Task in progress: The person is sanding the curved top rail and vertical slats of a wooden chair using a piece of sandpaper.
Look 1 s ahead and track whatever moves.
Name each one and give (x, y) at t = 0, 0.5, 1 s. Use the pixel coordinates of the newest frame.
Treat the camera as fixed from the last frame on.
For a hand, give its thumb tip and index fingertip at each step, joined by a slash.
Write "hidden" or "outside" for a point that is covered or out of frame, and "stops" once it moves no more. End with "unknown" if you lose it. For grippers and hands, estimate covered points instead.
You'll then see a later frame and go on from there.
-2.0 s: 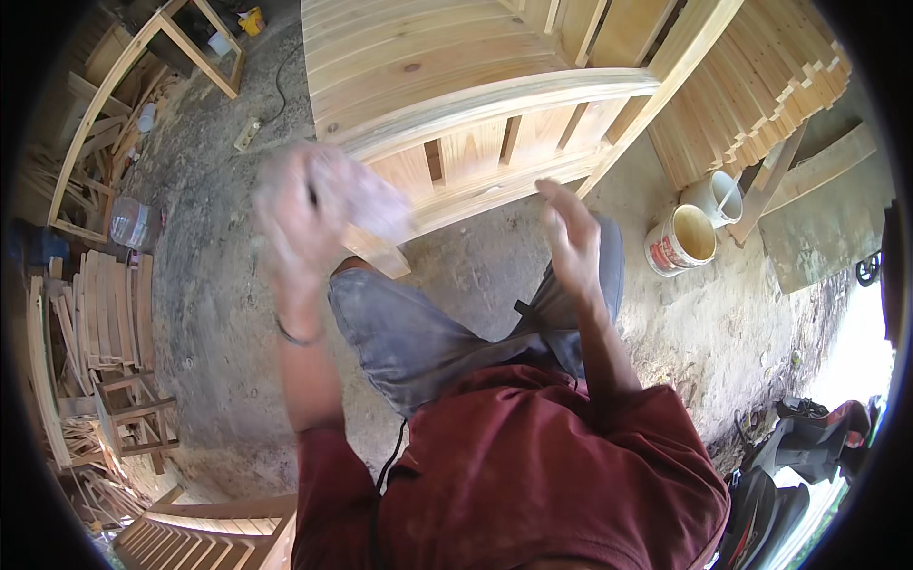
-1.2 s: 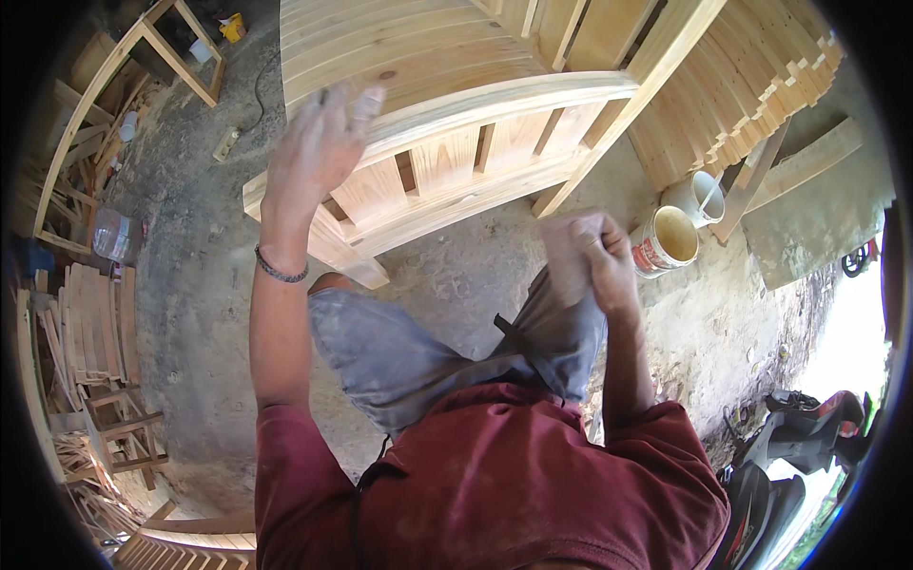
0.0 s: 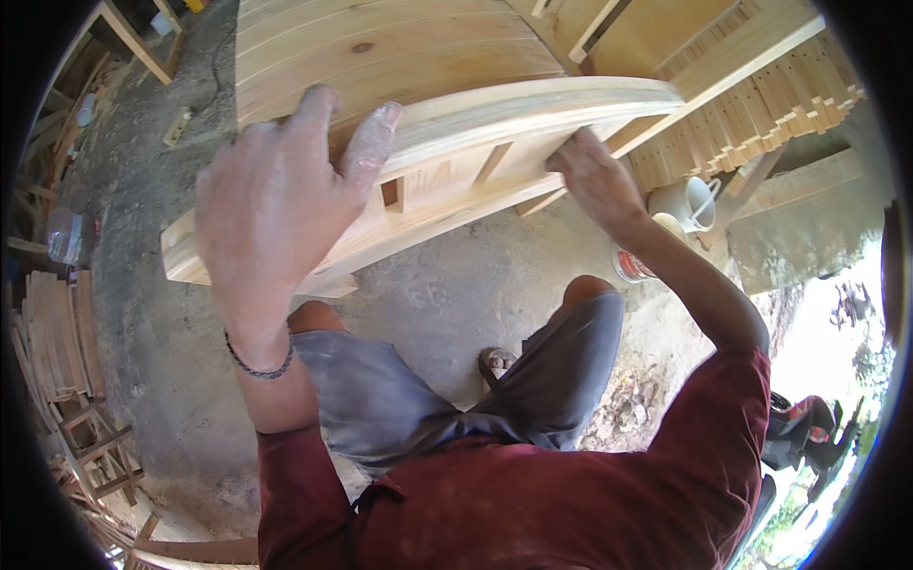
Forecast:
right hand: (579, 170)/(568, 148) (595, 161)/(581, 144) (598, 156)/(581, 129)

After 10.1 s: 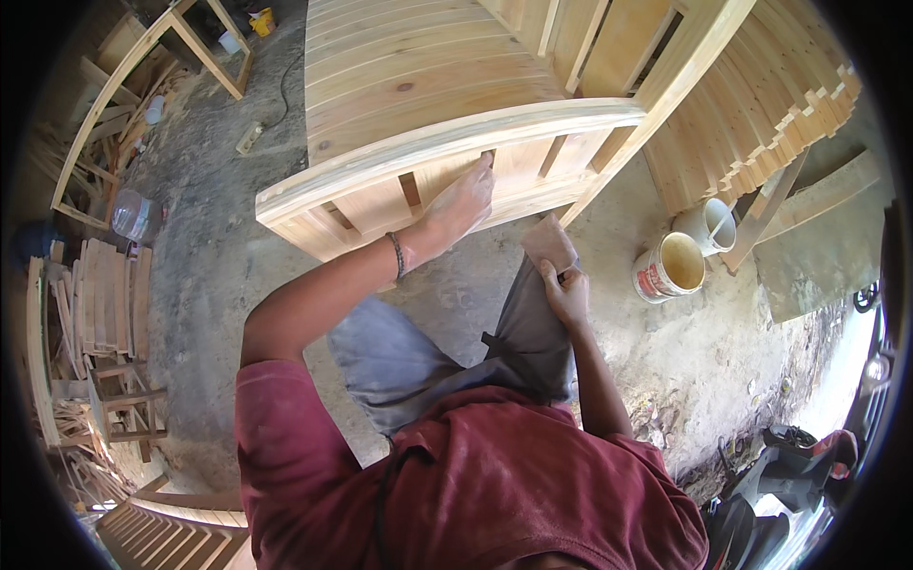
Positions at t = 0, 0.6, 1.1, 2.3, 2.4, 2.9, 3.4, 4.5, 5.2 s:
folded piece of sandpaper: (549, 244) (555, 242) (561, 245) (567, 243) (568, 244) (569, 239) (568, 241) (439, 200) (419, 208)
left hand: (471, 204)/(472, 187) (531, 185)/(545, 162) (524, 172)/(541, 151) (410, 238)/(434, 208) (405, 244)/(427, 212) (391, 223)/(409, 195) (398, 223)/(404, 205) (370, 136)/(346, 141) (377, 133)/(358, 140)
right hand: (544, 261)/(555, 284) (550, 257)/(554, 276) (556, 260)/(557, 280) (565, 251)/(561, 270) (566, 252)/(562, 271) (567, 246)/(565, 268) (568, 247)/(564, 268) (437, 222)/(431, 177) (400, 229)/(413, 185)

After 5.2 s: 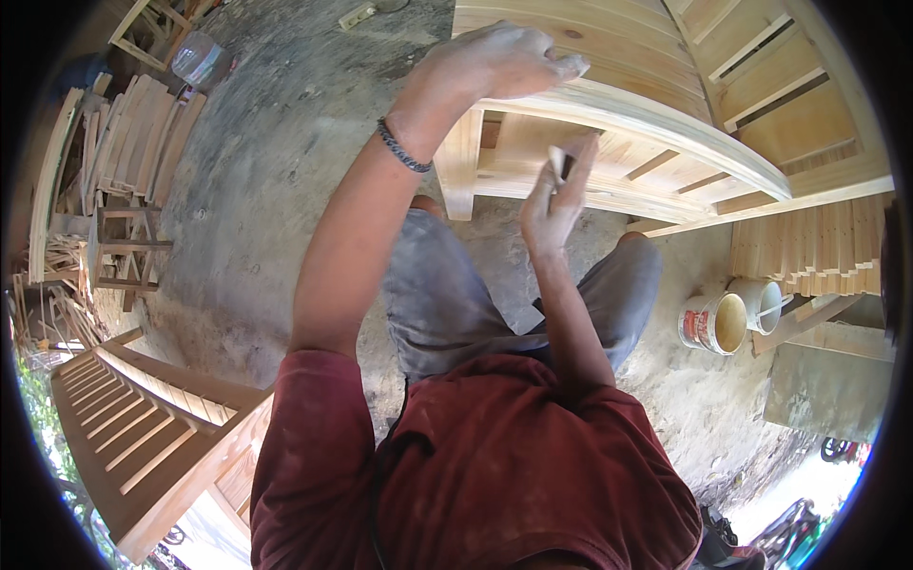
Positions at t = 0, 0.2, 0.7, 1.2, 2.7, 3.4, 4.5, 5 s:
folded piece of sandpaper: (573, 164) (520, 157) (540, 148) (603, 175) (602, 157) (540, 231) (491, 172) (489, 184)
left hand: (584, 71)/(539, 63) (586, 71)/(538, 67) (582, 68)/(534, 63) (584, 69)/(537, 64) (572, 68)/(544, 71) (572, 57)/(522, 62) stops
right hand: (542, 174)/(578, 138) (518, 183)/(521, 146) (530, 171)/(525, 136) (591, 193)/(607, 154) (582, 154)/(577, 142) (538, 244)/(538, 213) (487, 187)/(502, 143) (486, 197)/(502, 143)

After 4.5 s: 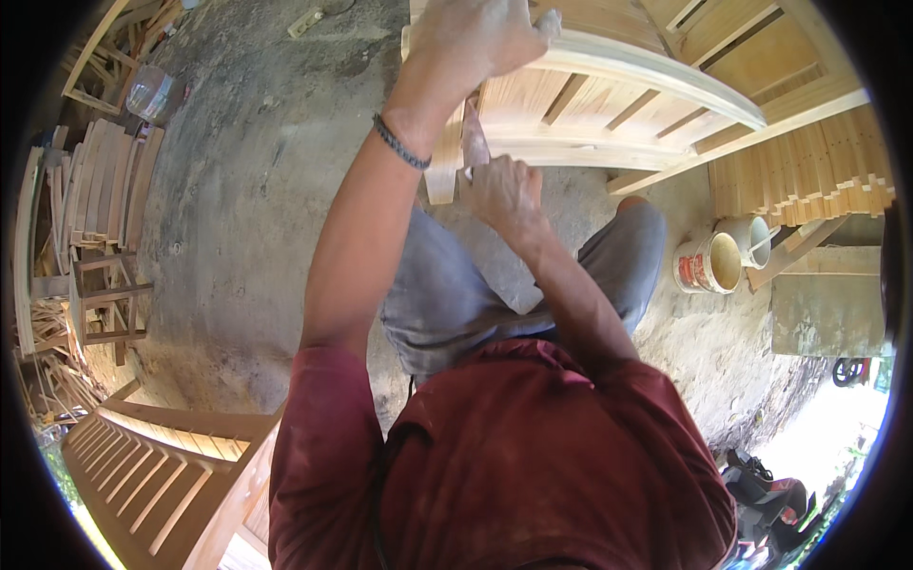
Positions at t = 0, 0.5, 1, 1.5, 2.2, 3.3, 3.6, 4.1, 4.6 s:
folded piece of sandpaper: (474, 140) (474, 152) (473, 162) (495, 152) (520, 147) (471, 141) (474, 152) (468, 150) (463, 128)
right hand: (472, 156)/(481, 110) (473, 166)/(481, 110) (484, 161)/(483, 122) (496, 177)/(486, 130) (502, 165)/(504, 117) (474, 157)/(484, 117) (479, 149)/(484, 111) (472, 160)/(478, 116) (472, 167)/(479, 145)

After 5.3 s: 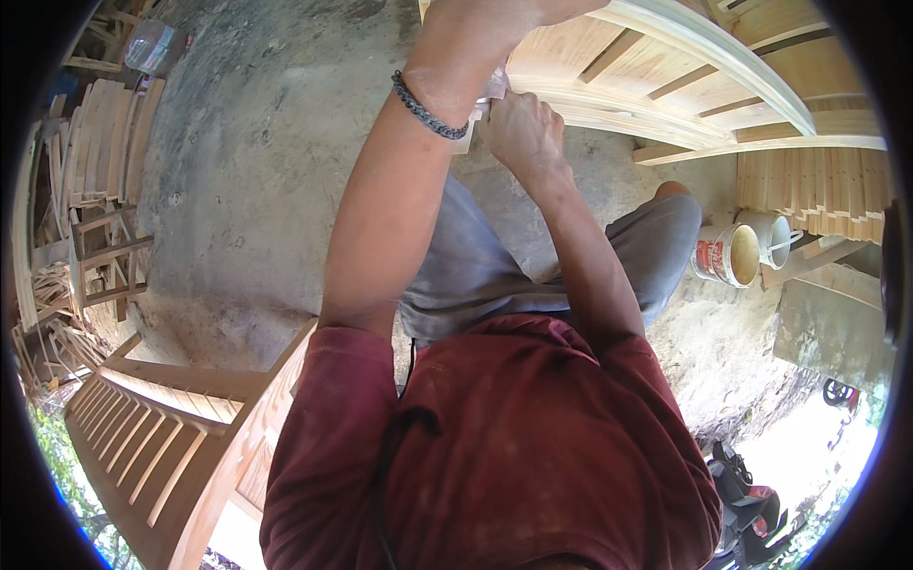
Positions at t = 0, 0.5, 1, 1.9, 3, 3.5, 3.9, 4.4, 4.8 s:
folded piece of sandpaper: (494, 87) (495, 98) (485, 108) (480, 73) (480, 78) (486, 112) (470, 92) (532, 131) (490, 88)
right hand: (497, 114)/(503, 89) (487, 117)/(499, 87) (489, 122)/(495, 94) (488, 113)/(495, 79) (489, 110)/(492, 97) (492, 131)/(494, 116) (487, 111)/(489, 87) (518, 161)/(540, 121) (484, 109)/(497, 97)

